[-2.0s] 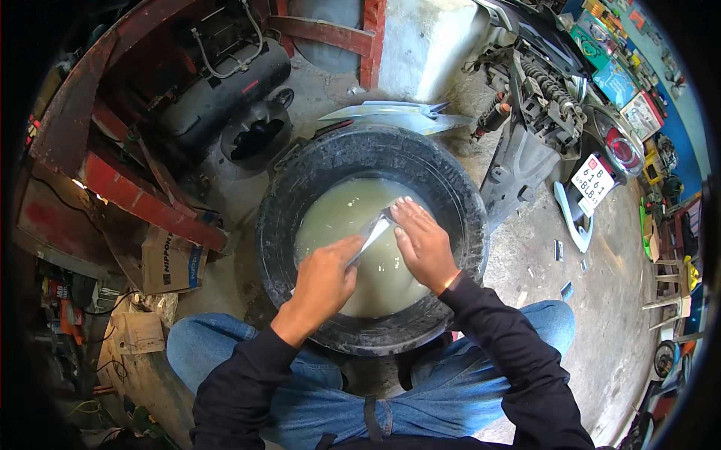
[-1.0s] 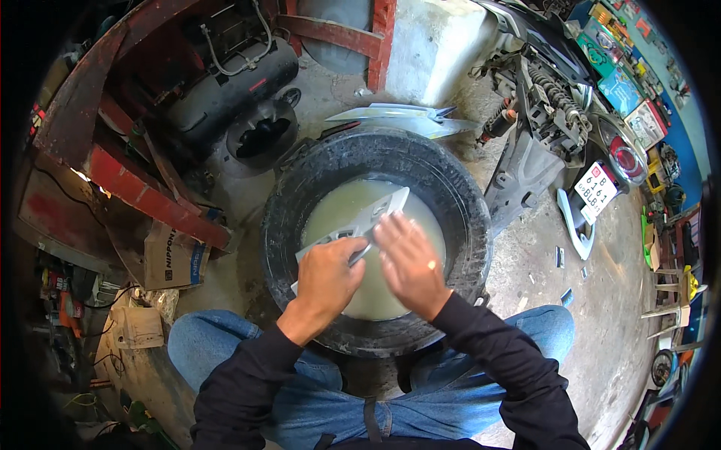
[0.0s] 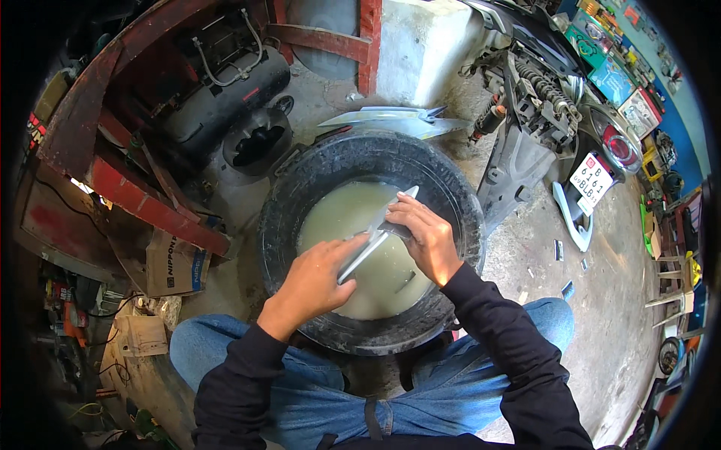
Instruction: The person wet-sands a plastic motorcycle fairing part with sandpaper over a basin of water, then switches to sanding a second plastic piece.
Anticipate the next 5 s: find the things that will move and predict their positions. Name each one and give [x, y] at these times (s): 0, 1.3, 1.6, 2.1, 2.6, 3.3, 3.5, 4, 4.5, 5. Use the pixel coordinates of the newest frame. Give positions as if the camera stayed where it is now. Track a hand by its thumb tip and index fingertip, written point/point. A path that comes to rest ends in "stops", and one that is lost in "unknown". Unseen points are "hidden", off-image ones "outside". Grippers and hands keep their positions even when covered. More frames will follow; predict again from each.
light gray plastic fairing part: [370, 235] [359, 224] [359, 225] [357, 221] [354, 224] [358, 227] stops
small dark sandpaper piece: [397, 228] hidden [404, 191] [411, 189] [410, 195] [408, 203] [412, 195] [407, 198] [402, 201] [392, 208]
left hand: [346, 278]/[363, 232] [339, 271]/[336, 245] [337, 268]/[331, 242] [334, 270]/[327, 241] [333, 272]/[328, 244] [337, 270]/[334, 244] [339, 268]/[334, 242] [347, 259]/[340, 232] [361, 270]/[362, 225] [361, 265]/[361, 233]
right hand: [401, 226]/[392, 215] [395, 244]/[381, 214] [409, 210]/[398, 186] [402, 229]/[391, 198] [395, 247]/[380, 223] [390, 246]/[379, 218] [393, 234]/[384, 205] [383, 249]/[368, 218] [391, 241]/[377, 211] [395, 240]/[380, 217]

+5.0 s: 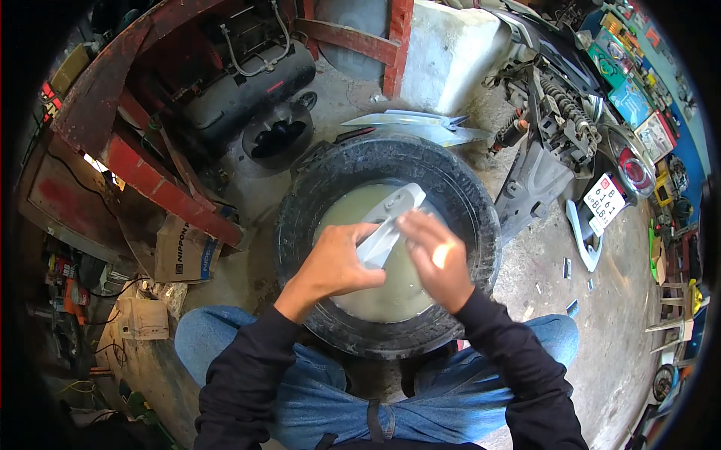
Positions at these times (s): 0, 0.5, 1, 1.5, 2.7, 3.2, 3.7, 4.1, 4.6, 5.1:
light gray plastic fairing part: [381, 227] [380, 227] [372, 240] [373, 234] [382, 233] [379, 234] stops
small dark sandpaper piece: [413, 214] [403, 220] [393, 226] [402, 238] [414, 221] [405, 231] [404, 231] [410, 234] [406, 225] [415, 216]
left hand: [378, 269]/[380, 236] [377, 272]/[381, 231] [380, 255]/[379, 220] [380, 243]/[376, 214] [388, 242]/[388, 212] [383, 242]/[384, 208] [385, 242]/[385, 209] [388, 241]/[386, 209] [385, 236]/[383, 202] [385, 238]/[382, 204]
right hand: [413, 246]/[400, 222] [415, 246]/[401, 220] [395, 273]/[384, 244] [393, 274]/[384, 244] [403, 256]/[399, 225] [397, 267]/[390, 239] [397, 271]/[386, 244] [397, 269]/[389, 242] [397, 262]/[391, 231] [403, 254]/[397, 226]

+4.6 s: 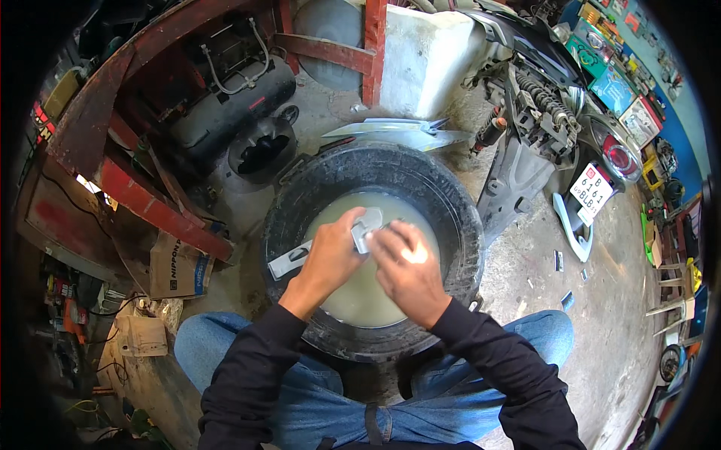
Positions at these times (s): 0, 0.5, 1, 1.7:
small dark sandpaper piece: [386, 228] [395, 220] [390, 233] [416, 218]
left hand: [369, 241]/[364, 208] [368, 243]/[363, 210] [368, 242]/[363, 208] [385, 273]/[391, 266]
right hand: [380, 266]/[372, 235] [386, 258]/[377, 230] [377, 275]/[364, 247] [420, 222]/[410, 210]

